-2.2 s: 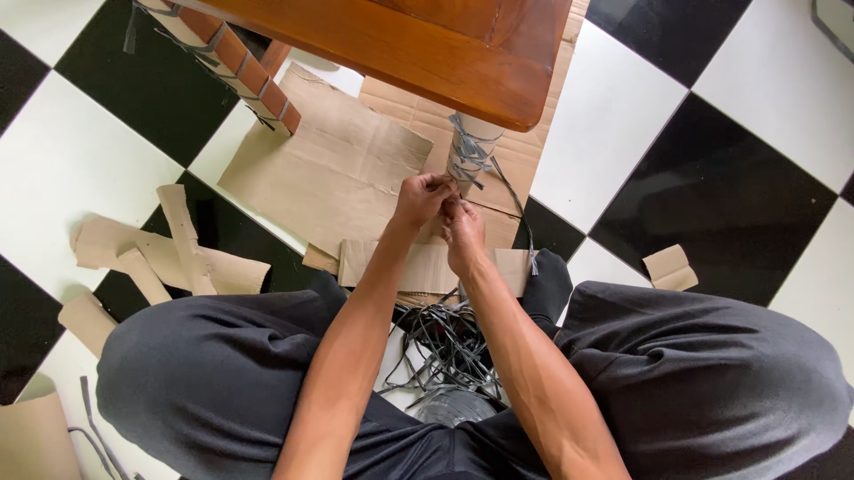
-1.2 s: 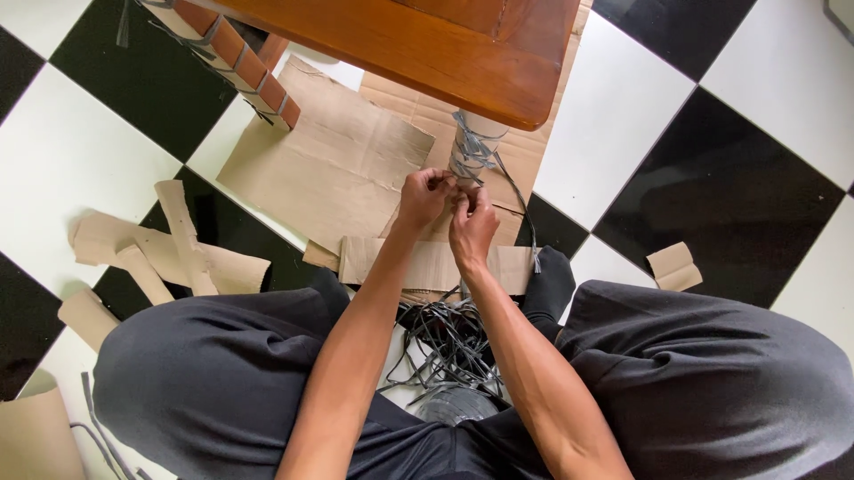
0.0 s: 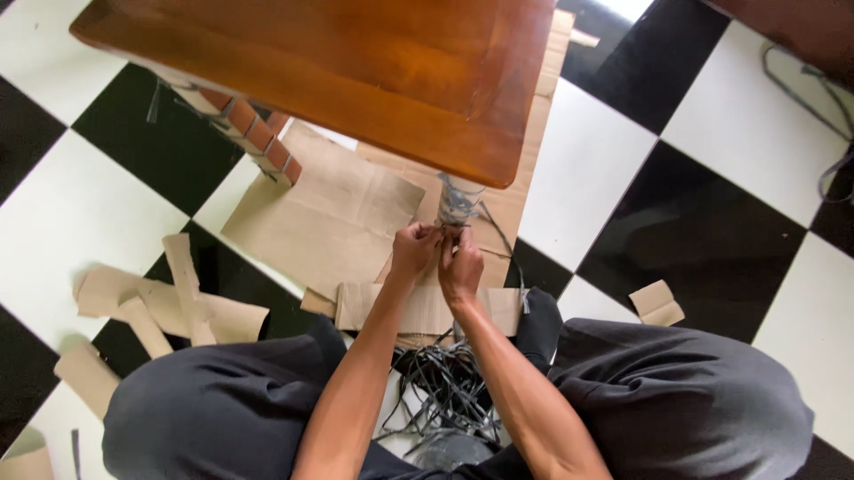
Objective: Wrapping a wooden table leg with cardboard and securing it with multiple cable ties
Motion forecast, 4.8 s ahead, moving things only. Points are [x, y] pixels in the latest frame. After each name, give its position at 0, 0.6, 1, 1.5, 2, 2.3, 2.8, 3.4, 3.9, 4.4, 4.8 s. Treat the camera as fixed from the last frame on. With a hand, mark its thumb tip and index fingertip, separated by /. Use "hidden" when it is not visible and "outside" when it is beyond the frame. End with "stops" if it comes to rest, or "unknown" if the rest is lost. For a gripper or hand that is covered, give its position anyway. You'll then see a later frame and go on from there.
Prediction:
grey plastic tie strip: [447, 228] [452, 236] [454, 234] [452, 239] [449, 235] [454, 207] stops
thin grey plastic tie strip: hidden hidden hidden hidden hidden hidden [442, 322] [455, 291] [468, 268] [488, 248] [517, 235]
left hand: [439, 232]/[437, 236] [445, 240]/[440, 241] [443, 241]/[443, 234] [438, 241]/[440, 239] [430, 229]/[430, 228] [430, 244]/[426, 244] [451, 314]/[448, 314] [455, 277]/[455, 275] [390, 240]/[387, 232] [427, 308]/[423, 306] [423, 319]/[421, 319]
right hand: [446, 236]/[450, 237] [445, 248]/[443, 240] [452, 245]/[447, 240] [454, 245]/[451, 244] [460, 240]/[452, 247] [484, 263]/[478, 267] [484, 272]/[481, 270] [468, 267]/[461, 271] [476, 264]/[467, 274] [496, 253]/[486, 254] [529, 227]/[524, 227]

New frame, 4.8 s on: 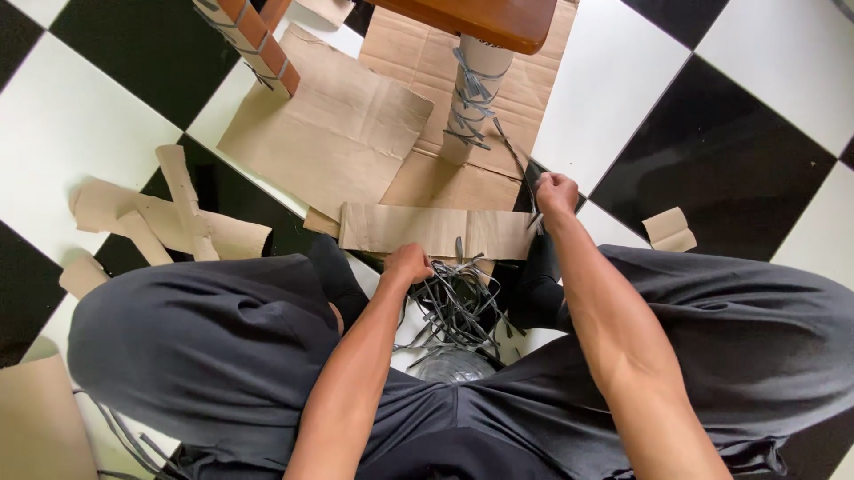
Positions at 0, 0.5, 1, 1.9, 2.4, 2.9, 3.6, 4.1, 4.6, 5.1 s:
thin grey plastic tie strip: [531, 184] [521, 166] [537, 125] stops
frayed grey plastic tie strip: [520, 167] [523, 143] [537, 106] stops
dark grey plastic tie strip: hidden hidden hidden [419, 215] [406, 198] [419, 203] [436, 204] [522, 171] [518, 153] [492, 163]
left hand: [430, 271]/[428, 271] [423, 275]/[426, 277] [415, 271]/[416, 273] [416, 185]/[412, 183] [398, 176]/[394, 174] [376, 192]/[376, 189] [374, 209]/[370, 207] [414, 208]/[404, 200] [308, 112]/[315, 84] [388, 188]/[394, 174]
right hand: [543, 177]/[539, 177] [523, 189]/[530, 184] [550, 108]/[558, 104] [430, 203]/[422, 199] [408, 222]/[408, 220] [447, 199]/[445, 211] [478, 198]/[480, 202] [532, 179]/[527, 179] [516, 173]/[505, 167] [492, 189]/[482, 177]

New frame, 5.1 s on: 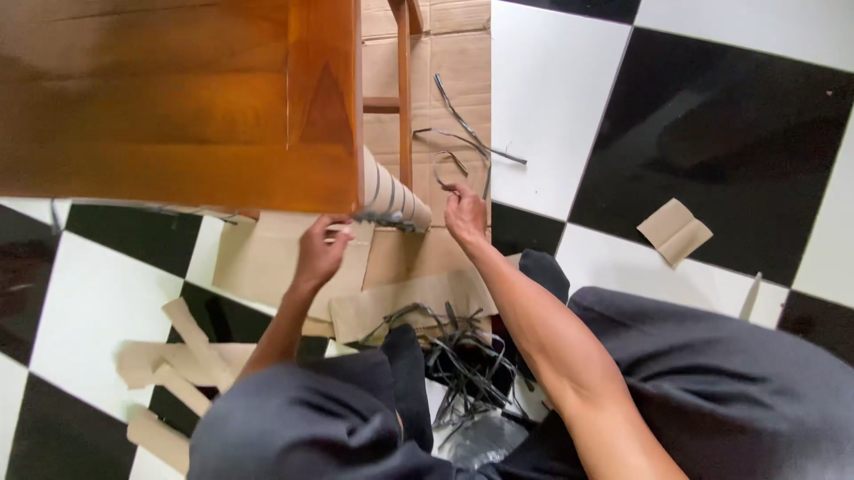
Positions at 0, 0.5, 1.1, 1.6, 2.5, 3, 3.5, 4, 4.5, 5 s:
dark grey plastic tie strip: [446, 171] [419, 185] [386, 202] [393, 204] [396, 216] [391, 208] [400, 219] [403, 214] [404, 211] [419, 198]
left hand: [345, 236]/[347, 220] [377, 222]/[380, 227] [385, 226]/[389, 234] [386, 229]/[390, 231] [402, 236]/[410, 230] [393, 229]/[388, 205] [396, 236]/[393, 235] [406, 224]/[398, 214] [406, 211]/[412, 218] [389, 198]/[388, 197]
right hand: [454, 198]/[441, 187] [422, 198]/[413, 200] [419, 204]/[421, 207] [412, 207]/[414, 210] [401, 213]/[396, 216] [395, 217]/[392, 216] [406, 215]/[401, 213] [403, 220]/[406, 219] [400, 217]/[398, 219] [436, 196]/[440, 201]

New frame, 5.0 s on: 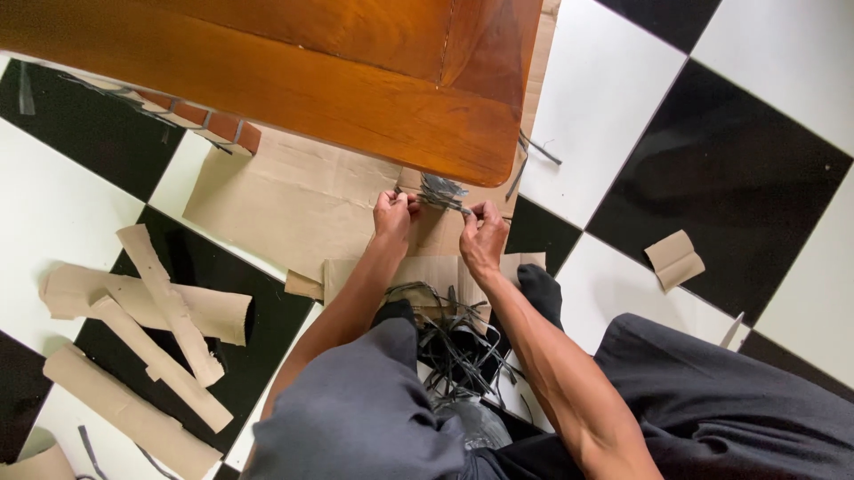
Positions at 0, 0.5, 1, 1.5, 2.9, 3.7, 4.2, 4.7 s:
dark grey plastic tie strip: [440, 204] [436, 204] [440, 205] [444, 209] [435, 213] [434, 214] [434, 219] [436, 220]
left hand: [403, 194]/[402, 192] [401, 195]/[398, 193] [414, 200]/[409, 196] [426, 208]/[425, 206] [414, 216]/[419, 211] [434, 215]/[430, 217] stops
right hand: [466, 209]/[469, 215] [448, 214]/[446, 223] [462, 212]/[453, 215] [459, 219]/[451, 221] [450, 218]/[448, 214] [440, 221]/[438, 223] [434, 229]/[436, 230] [432, 227]/[437, 235]

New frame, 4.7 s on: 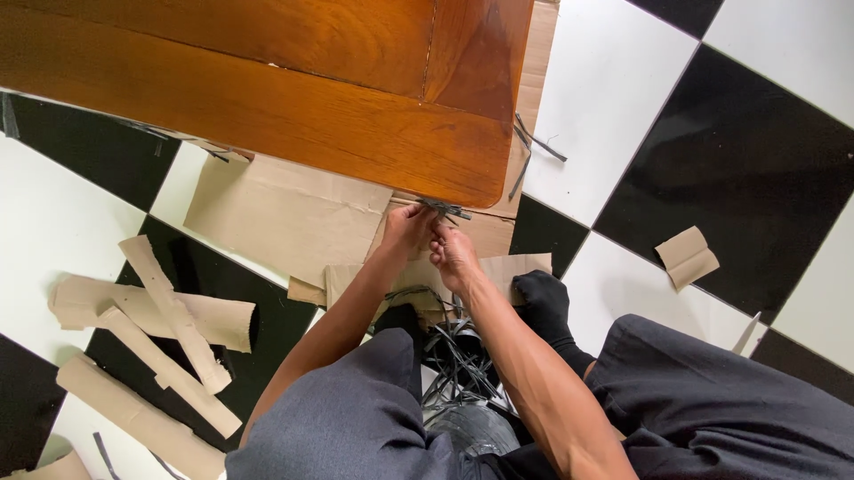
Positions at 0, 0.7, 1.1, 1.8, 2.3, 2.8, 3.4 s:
dark grey plastic tie strip: [436, 216] [441, 216] [442, 216] [440, 215] [452, 198] stops
left hand: [436, 209]/[437, 214] [441, 218]/[437, 222] [440, 219]/[429, 218] [429, 213]/[426, 212] [373, 235]/[368, 228] [247, 223]/[250, 216] outside
right hand: [434, 222]/[440, 230] [448, 218]/[443, 222] [451, 220]/[444, 229] [453, 216]/[448, 218] [500, 206]/[495, 206] outside [787, 43]/[785, 44]

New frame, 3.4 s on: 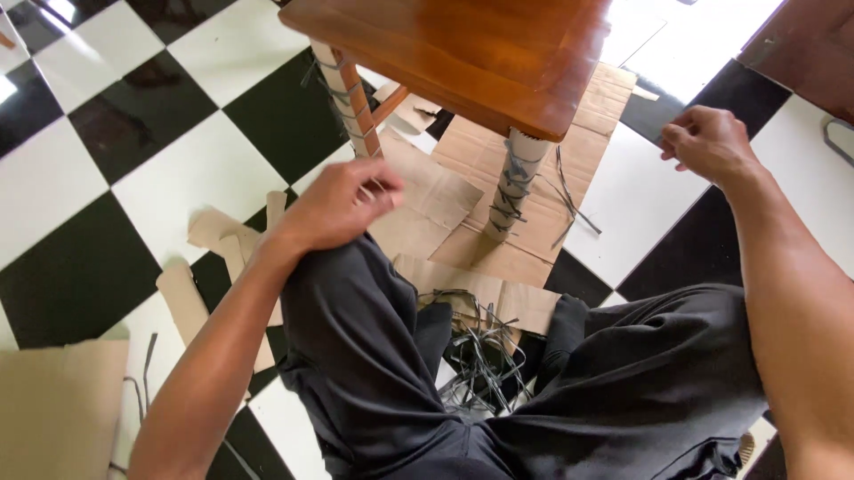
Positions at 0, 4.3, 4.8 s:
wide curled cardboard piece: [237, 240] [248, 228] [262, 238]
left hand: [396, 201]/[400, 190] [306, 251]/[314, 256] [311, 281]/[307, 282]

